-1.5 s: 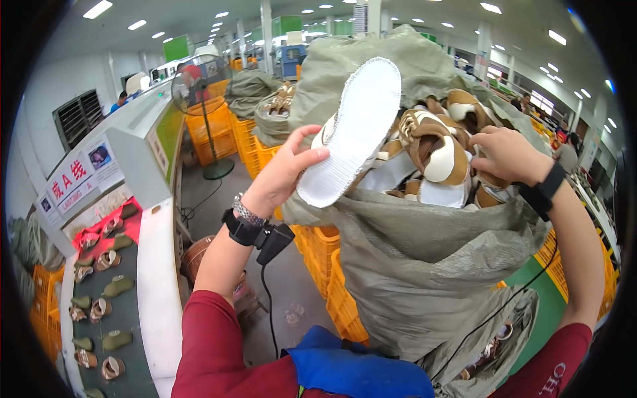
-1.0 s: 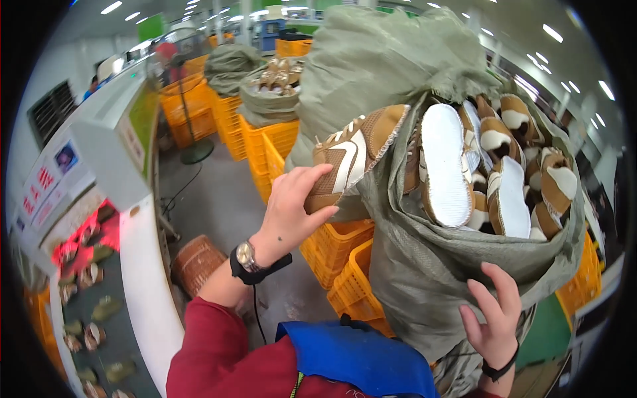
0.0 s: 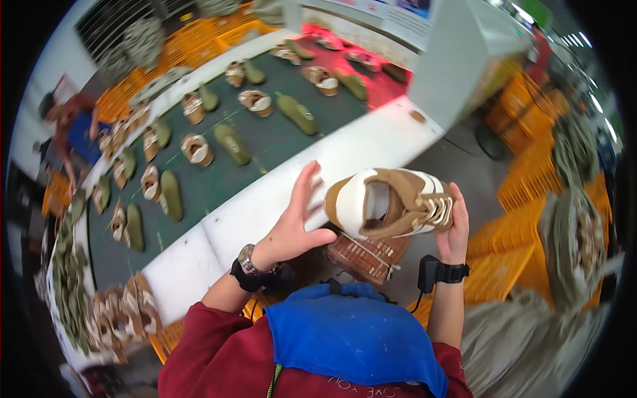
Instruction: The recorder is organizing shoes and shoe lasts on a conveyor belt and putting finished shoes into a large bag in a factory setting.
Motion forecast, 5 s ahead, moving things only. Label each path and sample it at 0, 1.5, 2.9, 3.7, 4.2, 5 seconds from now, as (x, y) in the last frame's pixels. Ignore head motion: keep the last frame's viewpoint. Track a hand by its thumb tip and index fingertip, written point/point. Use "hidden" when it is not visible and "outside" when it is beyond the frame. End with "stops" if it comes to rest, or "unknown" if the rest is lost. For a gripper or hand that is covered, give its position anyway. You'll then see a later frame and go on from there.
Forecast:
left hand: (334, 240)/(309, 161) (221, 204)/(222, 201) (244, 369)/(229, 363) (167, 376)/(160, 368) (141, 379)/(135, 367) (112, 340)/(103, 336)
right hand: (456, 202)/(449, 183) (348, 58)/(344, 63) (266, 330)/(264, 331) (232, 351)/(231, 348) (282, 352)/(283, 345) (162, 382)/(167, 384)

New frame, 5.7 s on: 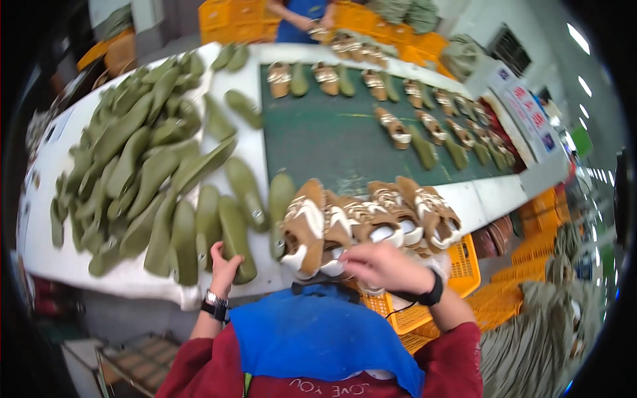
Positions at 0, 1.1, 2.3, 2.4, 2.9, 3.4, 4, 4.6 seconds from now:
green shoe last: (236, 237) (218, 156) (298, 156) (303, 156) (317, 149) stops
green shoe last: (246, 193) (272, 141) (364, 153) (378, 154) stops
brown and white sneaker: (304, 227) (304, 227) (304, 227) (304, 227) (298, 211) (298, 221) (326, 189) (353, 183)
left hand: (241, 256)/(225, 242) (184, 163)/(230, 158) (312, 174)/(299, 155) (310, 165)/(302, 146) (290, 241)/(291, 201) (287, 231)/(291, 200) (309, 191)/(310, 159) (330, 189)/(333, 166)
right hand: (347, 267)/(343, 262) (283, 127)/(279, 128) (375, 166)/(368, 157) (383, 143)/(374, 133) (364, 265)/(352, 250) (601, 252)/(612, 203) (406, 240)/(408, 226) (380, 199)/(379, 180)

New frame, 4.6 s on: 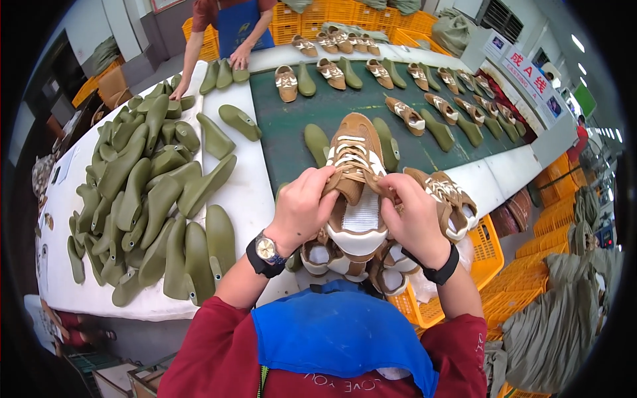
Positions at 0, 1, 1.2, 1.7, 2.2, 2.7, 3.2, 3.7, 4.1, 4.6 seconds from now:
brown and white sneaker: (355, 184) (359, 110) (352, 111) (360, 111) stops
brown and white sneaker: (350, 264) (350, 264) (350, 264) (350, 264) (350, 264) (350, 264) (350, 264) (345, 228) (312, 230) (288, 226)
left hand: (332, 193)/(331, 169) (332, 262)/(343, 223) (328, 263)/(340, 224) (297, 257)/(299, 224) (239, 284)/(226, 259) (248, 282)/(242, 258) (291, 281)/(294, 256) (297, 289)/(295, 263) (318, 269)/(291, 225) (278, 274)/(263, 244)
right hand: (386, 199)/(382, 179) (366, 118)/(369, 112) (363, 119)/(364, 111) (324, 116)/(316, 110) outside (322, 311)/(315, 301) (512, 290)/(530, 263) (346, 273)/(342, 257) (339, 301)/(337, 292) (294, 282)/(281, 255)

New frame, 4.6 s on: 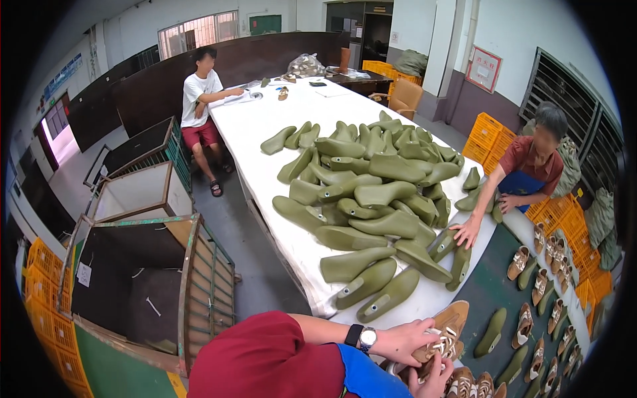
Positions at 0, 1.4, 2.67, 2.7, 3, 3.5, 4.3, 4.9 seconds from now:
brown and white sneaker: (440, 340) (484, 326) (503, 302) (503, 303) (512, 307) stops
green shoe last: (434, 337) (434, 337) (434, 337) (434, 337) (434, 337) (434, 337) (454, 328) (476, 314)
left hand: (416, 357)/(437, 336) (467, 313)/(481, 314) (363, 322)/(378, 313) (364, 321)/(379, 313) (372, 317)/(386, 309) (375, 312)/(384, 306) (371, 317)/(381, 309) (368, 318)/(379, 311)
right hand: (417, 371)/(439, 353) (413, 359)/(438, 345) (495, 320)/(501, 314) (496, 320)/(501, 313) (525, 294)/(528, 284) (389, 379)/(395, 365) (472, 328)/(473, 326) (465, 329)/(465, 322)

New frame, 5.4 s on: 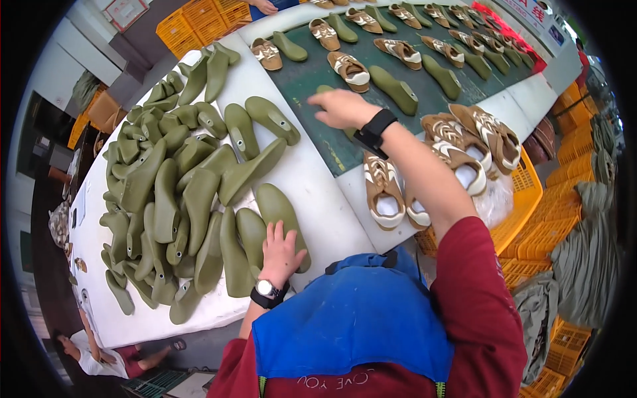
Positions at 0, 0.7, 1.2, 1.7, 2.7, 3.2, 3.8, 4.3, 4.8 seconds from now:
brown and white sneaker: (383, 191) (391, 195) (378, 216) (359, 201) (313, 63) (318, 97) (325, 86) stops
green shoe last: (283, 224) (283, 224) (283, 224) (283, 224) (283, 224) (283, 224) (283, 224) (289, 219) (291, 213)
green shoe last: (235, 255) (235, 255) (235, 255) (235, 255) (235, 255) (235, 255) (235, 255) (235, 243) (250, 246)
left hand: (301, 253)/(293, 235) (389, 199)/(389, 179) (368, 235)/(366, 201) (353, 206)/(357, 184) (309, 249)/(302, 231) (318, 266)/(313, 249) (279, 253)/(260, 240) (265, 257)/(235, 245) (269, 260)/(236, 246)
right hand: (322, 114)/(311, 102) (424, 223)/(430, 204) (398, 210)/(399, 194) (361, 256)/(361, 241) (319, 103)/(328, 92) (322, 114)/(322, 108) (282, 223)/(267, 212) (287, 228)/(280, 220) (294, 220)/(287, 216)

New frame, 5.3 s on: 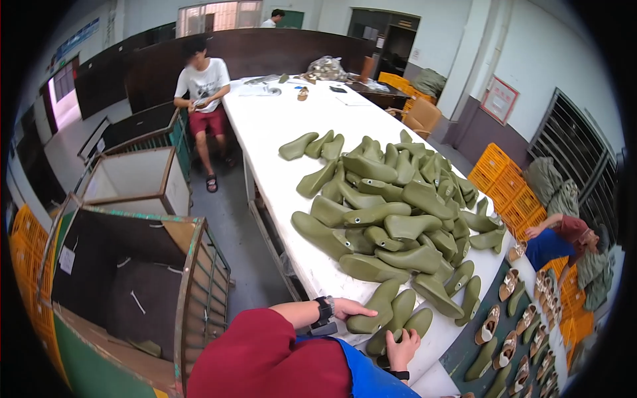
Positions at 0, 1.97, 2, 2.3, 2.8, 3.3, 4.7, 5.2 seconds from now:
green shoe last: (412, 331) (441, 370) (441, 370) (439, 368) (440, 374) (431, 376) (440, 368) (440, 368)
green shoe last: (392, 320) (433, 353) (433, 354) (434, 349) (436, 352) (426, 356) stops
green shoe last: (374, 307) (418, 341) (418, 341) (414, 341) (420, 342) (408, 345) (413, 336) (413, 336)
green shoe last: (373, 269) (404, 302) (400, 304) (391, 313) (398, 321) (390, 323) stops
green shoe last: (466, 246) (466, 246) (466, 246) (466, 246) (466, 246) (466, 246) (463, 244) (461, 270)
left hand: (377, 314)/(375, 322) (410, 319)/(420, 295) (404, 319)/(417, 297) (392, 332)/(406, 311) (400, 345)/(415, 320) (392, 368)/(409, 348) (457, 252)/(463, 235) (452, 290)/(458, 270)
right hand: (389, 333)/(405, 331) (419, 365)/(429, 368) (419, 363)/(429, 366) (416, 363)/(426, 365) (420, 360)/(436, 353) (407, 369)/(425, 359) (465, 304)/(477, 302) (468, 301)/(479, 300)

